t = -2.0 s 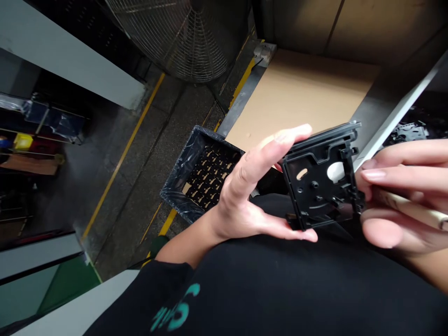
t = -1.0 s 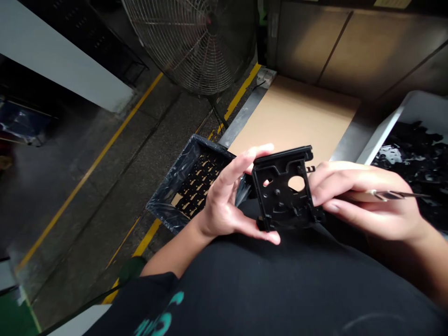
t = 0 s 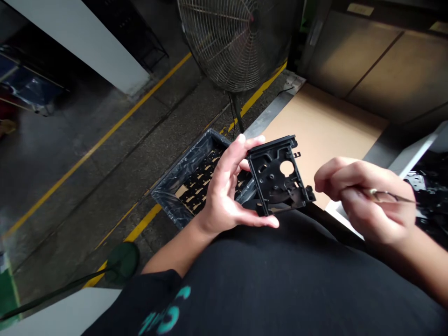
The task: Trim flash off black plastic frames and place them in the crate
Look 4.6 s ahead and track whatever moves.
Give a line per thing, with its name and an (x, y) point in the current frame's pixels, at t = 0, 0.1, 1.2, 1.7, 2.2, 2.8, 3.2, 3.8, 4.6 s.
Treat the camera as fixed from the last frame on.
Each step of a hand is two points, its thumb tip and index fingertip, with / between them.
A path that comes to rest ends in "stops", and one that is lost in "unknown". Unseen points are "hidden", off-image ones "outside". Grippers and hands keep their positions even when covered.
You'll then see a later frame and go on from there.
black plastic frame: (279, 177) (269, 175) (253, 165) (228, 173) (257, 170) (282, 173) (286, 178) (279, 192) (259, 194)
trimming knife: (377, 195) (359, 183) (293, 172) (266, 174) (299, 177) (334, 189) (342, 193) (347, 203) (323, 206)
left hand: (270, 244)/(241, 142) (263, 240)/(232, 142) (255, 211)/(215, 135) (227, 233)/(172, 135) (242, 236)/(218, 121) (261, 244)/(251, 123) (262, 243)/(264, 133) (252, 268)/(253, 148) (245, 258)/(231, 171)
right hand: (334, 199)/(335, 208) (316, 186)/(322, 199) (279, 163)/(275, 177) (254, 188)/(251, 191) (287, 190)/(276, 191) (320, 205)/(302, 197) (322, 215)/(306, 202) (318, 241)/(305, 218) (283, 229)/(282, 210)

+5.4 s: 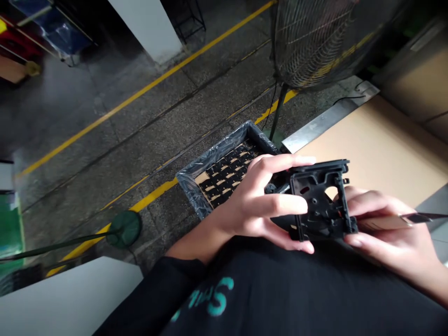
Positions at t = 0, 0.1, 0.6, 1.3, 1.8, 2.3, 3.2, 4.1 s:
black plastic frame: (321, 201) (297, 189) (250, 175) (201, 178) stops
trimming knife: (395, 222) (368, 210) (266, 190) (268, 195) (271, 195) (272, 195) (289, 195) (342, 206)
brown cardboard sheet: (382, 159) (382, 159) (382, 159) (382, 159) (382, 159) (382, 159) (382, 159) (371, 169)
left hand: (306, 257)/(300, 215) (293, 239)/(289, 207) (258, 181)/(254, 171) (203, 182)/(202, 174) (203, 182)/(204, 173) (203, 180)/(201, 176) (216, 181)/(213, 179) (330, 198)/(319, 187)
right hand: (341, 238)/(342, 220) (324, 225)/(326, 212) (256, 195)/(253, 188) (257, 197)/(261, 202) (260, 196)/(263, 203) (260, 195)/(264, 201) (278, 195)/(278, 199) (339, 211)/(340, 201)

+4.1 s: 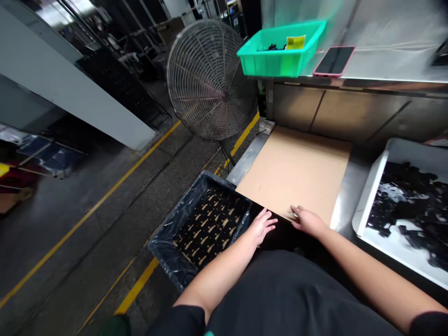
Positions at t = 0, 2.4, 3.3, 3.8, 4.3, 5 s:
trimming knife: (292, 215) (266, 241) (280, 237) (288, 236) (305, 228) (330, 218)
brown cardboard sheet: (298, 175) (208, 230) (206, 226) (205, 220) (225, 240) (225, 240)
left hand: (271, 213)/(267, 206) (205, 248)/(200, 237) (229, 230)/(226, 214) (224, 215)/(222, 209) (301, 213)/(299, 206) (342, 215)/(335, 212)
right hand: (291, 221)/(289, 211) (260, 243)/(266, 245) unknown

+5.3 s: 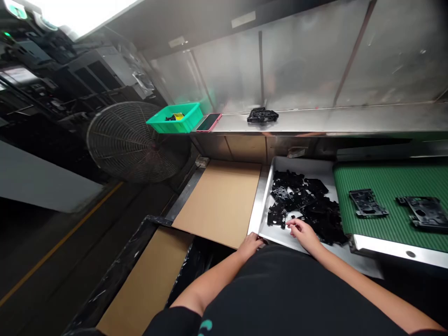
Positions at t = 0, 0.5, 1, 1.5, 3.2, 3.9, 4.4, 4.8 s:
trimming knife: (261, 240) (248, 241) (249, 232) (252, 223) hidden hidden (274, 218) (284, 228)
left hand: (266, 250)/(266, 246) (248, 248)/(248, 241) (252, 234)/(249, 231) (257, 222)/(260, 218) unknown
right hand: (285, 223)/(285, 223) (273, 224)/(266, 215) (280, 228)/(279, 220) (285, 217)/(286, 209) unknown

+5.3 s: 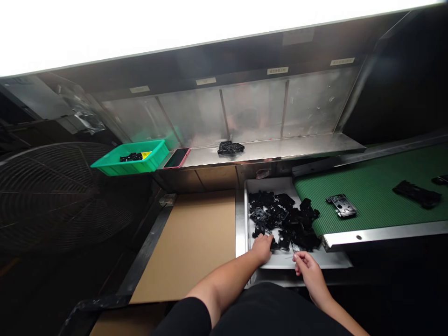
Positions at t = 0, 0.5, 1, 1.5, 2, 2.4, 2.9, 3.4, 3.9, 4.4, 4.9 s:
trimming knife: (293, 251) (295, 246) (258, 264) (248, 266) (242, 266) (243, 269) (252, 253) (259, 245) (285, 234) (285, 240) (296, 245)
black plastic frame: (269, 242) (262, 257) (244, 268) (232, 268) (227, 266) (225, 269) (223, 271) (226, 267) (204, 254) (200, 252) (200, 252)
black plastic frame: hidden hidden hidden hidden hidden hidden hidden hidden (250, 234) (254, 224) (265, 236)
left hand: (280, 248)/(277, 239) (254, 235)/(274, 238) (240, 236)/(264, 240) (237, 236)/(258, 244) (232, 235)/(255, 242) (233, 236)/(254, 245) (230, 234)/(257, 239) (231, 236)/(255, 239) (210, 239)/(206, 237) (272, 232)/(267, 218) (266, 224)/(272, 225)
right hand: (294, 252)/(295, 258) (299, 245)/(297, 247) (260, 266)/(257, 267) (249, 263)/(247, 267) (243, 266)/(241, 270) (240, 270)/(239, 274) (258, 245)/(259, 248) (263, 236)/(264, 241) (290, 227)/(291, 231) (289, 233)/(289, 236) (300, 238)/(300, 241)

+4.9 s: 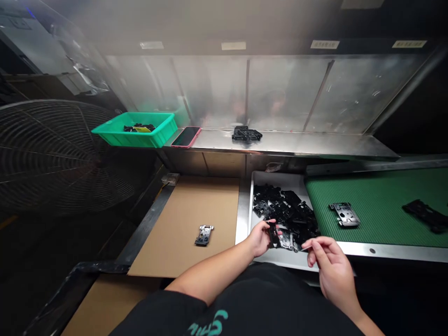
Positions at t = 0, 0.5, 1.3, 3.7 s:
trimming knife: (307, 248) (279, 246) (277, 243) (284, 242)
black plastic frame: (275, 234) (263, 252) (256, 270) (212, 233)
left hand: (272, 219)/(277, 221) (258, 221)/(277, 227) (251, 226)/(274, 234) (261, 225)/(271, 242)
right hand: (314, 242)/(313, 244) (282, 249)/(279, 249) (282, 242)/(281, 242) (288, 240)/(286, 240)

